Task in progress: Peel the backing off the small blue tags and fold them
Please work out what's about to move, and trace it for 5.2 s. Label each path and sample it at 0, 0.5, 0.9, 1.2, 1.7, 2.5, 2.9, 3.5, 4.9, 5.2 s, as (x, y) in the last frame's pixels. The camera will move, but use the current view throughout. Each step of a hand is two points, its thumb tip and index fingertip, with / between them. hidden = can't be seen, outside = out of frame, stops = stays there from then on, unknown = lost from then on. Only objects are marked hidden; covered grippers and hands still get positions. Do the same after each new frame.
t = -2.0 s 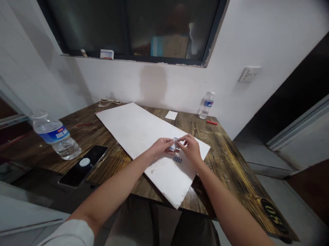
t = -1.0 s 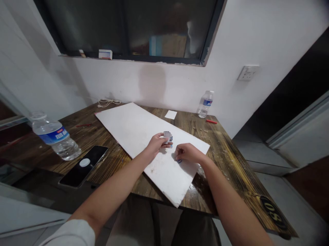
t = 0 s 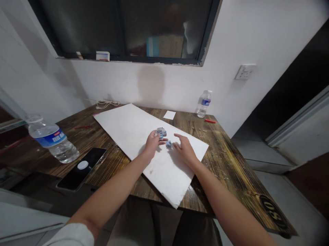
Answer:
bunch of small blue tags: (161, 133) (157, 135) (160, 135) (162, 136) (172, 145) (170, 145) (172, 145) (172, 145) (169, 142) (170, 142)
left hand: (162, 134)/(163, 132) (158, 136)/(158, 133) (160, 137)/(160, 134) (164, 137)/(163, 134) (176, 147)/(177, 146) (171, 150)/(172, 142) (170, 149)/(170, 143) (169, 150)/(171, 142) (161, 138)/(164, 134) (171, 149)/(171, 141)
right hand: (174, 143)/(173, 135) (170, 149)/(166, 147) (173, 146)/(170, 147) (174, 142)/(172, 144) (174, 141)/(173, 140) (173, 150)/(172, 141) (174, 149)/(173, 141) (175, 150)/(172, 143) (178, 138)/(176, 140) (174, 145)/(173, 134)

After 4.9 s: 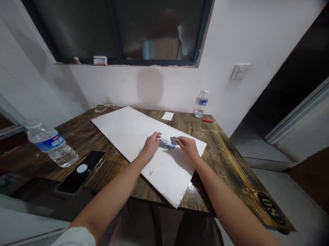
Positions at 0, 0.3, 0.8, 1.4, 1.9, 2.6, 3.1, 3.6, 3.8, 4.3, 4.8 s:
bunch of small blue tags: (168, 143) (168, 143) (170, 142) (171, 146) (171, 147) (170, 146) (170, 149) (169, 151) (169, 151) (169, 151) (171, 149)
left hand: (159, 139)/(162, 135) (170, 150)/(169, 142) (167, 142)/(167, 141) (167, 146)/(167, 138) (169, 152)/(171, 150) (168, 153)/(168, 143) (169, 151)/(169, 150) (162, 134)/(162, 134) (162, 138)/(162, 137) (169, 157)/(173, 147) (168, 144)/(169, 137)
right hand: (176, 139)/(175, 141) (173, 146)/(171, 135) (174, 141)/(177, 138) (174, 146)/(175, 136) (174, 150)/(171, 149) (172, 156)/(171, 137) (172, 153)/(170, 149) (179, 135)/(178, 133) (177, 138)/(177, 133) (172, 156)/(169, 148) (175, 142)/(174, 139)

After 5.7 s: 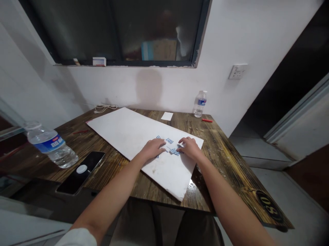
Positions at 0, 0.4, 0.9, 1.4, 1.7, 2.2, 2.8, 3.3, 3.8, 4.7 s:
bunch of small blue tags: (170, 148) (170, 149) (168, 149) (168, 153) stops
left hand: (165, 149)/(166, 145) (163, 146)/(165, 145) (168, 156)/(167, 144) (167, 166)/(173, 150) (169, 155)/(170, 151) (168, 153)/(170, 145) (162, 145)/(160, 147) (166, 150)/(162, 144) (163, 149)/(159, 140) (162, 146)/(160, 141)
right hand: (178, 150)/(179, 144) (177, 147)/(175, 145) (170, 158)/(168, 144) (173, 149)/(172, 140) (174, 149)/(176, 141) (174, 148)/(173, 142) (178, 145)/(178, 143) (176, 145)/(181, 136) (177, 147)/(180, 138) (176, 146)/(182, 135)

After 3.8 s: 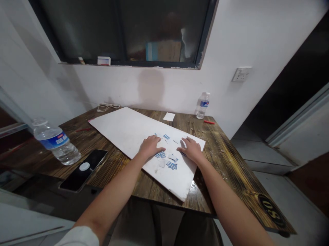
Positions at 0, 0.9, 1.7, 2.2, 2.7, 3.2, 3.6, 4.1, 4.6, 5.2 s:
small blue tag: hidden hidden hidden hidden hidden (159, 148) (169, 148) stops
left hand: (165, 149)/(161, 140) (164, 146)/(162, 141) (156, 141)/(159, 140) (165, 157)/(171, 150) (162, 148)/(163, 145) (159, 145)/(161, 142) (166, 146)/(167, 142) (153, 143)/(155, 140) (150, 140)/(155, 138) (152, 140)/(157, 138)
right hand: (179, 147)/(182, 139) (178, 146)/(184, 136) (188, 143)/(188, 141) (183, 143)/(185, 140) (185, 139)/(185, 139) (185, 139)/(185, 140) (186, 139)/(185, 140) (192, 142)/(188, 140) (190, 142)/(189, 140) (189, 144)/(190, 141)

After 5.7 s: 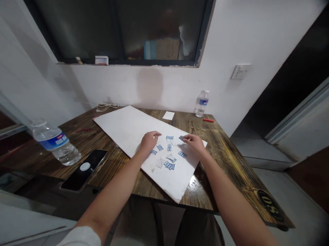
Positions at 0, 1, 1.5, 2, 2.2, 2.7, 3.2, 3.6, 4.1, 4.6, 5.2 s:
small blue tag: (182, 138) (168, 137) (168, 137) (168, 136) (168, 137) (172, 141) stops
left hand: (157, 136)/(162, 135) (165, 137)/(165, 137) (165, 137)/(165, 137) (165, 137)/(165, 137) (166, 137)/(166, 136) (171, 140)/(172, 139) stops
right hand: (183, 139)/(182, 139) (171, 161)/(168, 154) (167, 159)/(165, 155) (167, 166)/(167, 163) (168, 153)/(169, 154) (175, 139)/(178, 138) (174, 140)/(177, 142) (173, 141)/(177, 143) (175, 141)/(173, 138) stops

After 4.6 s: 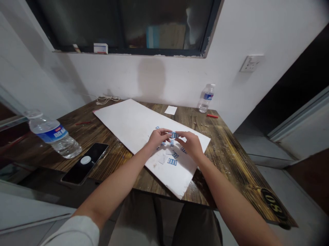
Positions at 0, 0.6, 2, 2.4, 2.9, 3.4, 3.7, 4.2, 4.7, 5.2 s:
small blue tag: (184, 150) (184, 150) (177, 136) hidden hidden hidden hidden hidden hidden hidden
small blue tag: (172, 143) (172, 143) (172, 143) (172, 143) (172, 143) (172, 143) (172, 143) (172, 143) (177, 135) (176, 135)
right hand: (176, 139)/(175, 133) (177, 139)/(174, 134) (177, 135)/(180, 138) (177, 135)/(179, 132) (176, 137)/(176, 134) (172, 146)/(172, 140) (171, 147)/(172, 139) (173, 146)/(173, 142) (177, 135)/(179, 137) (177, 134)/(180, 136)

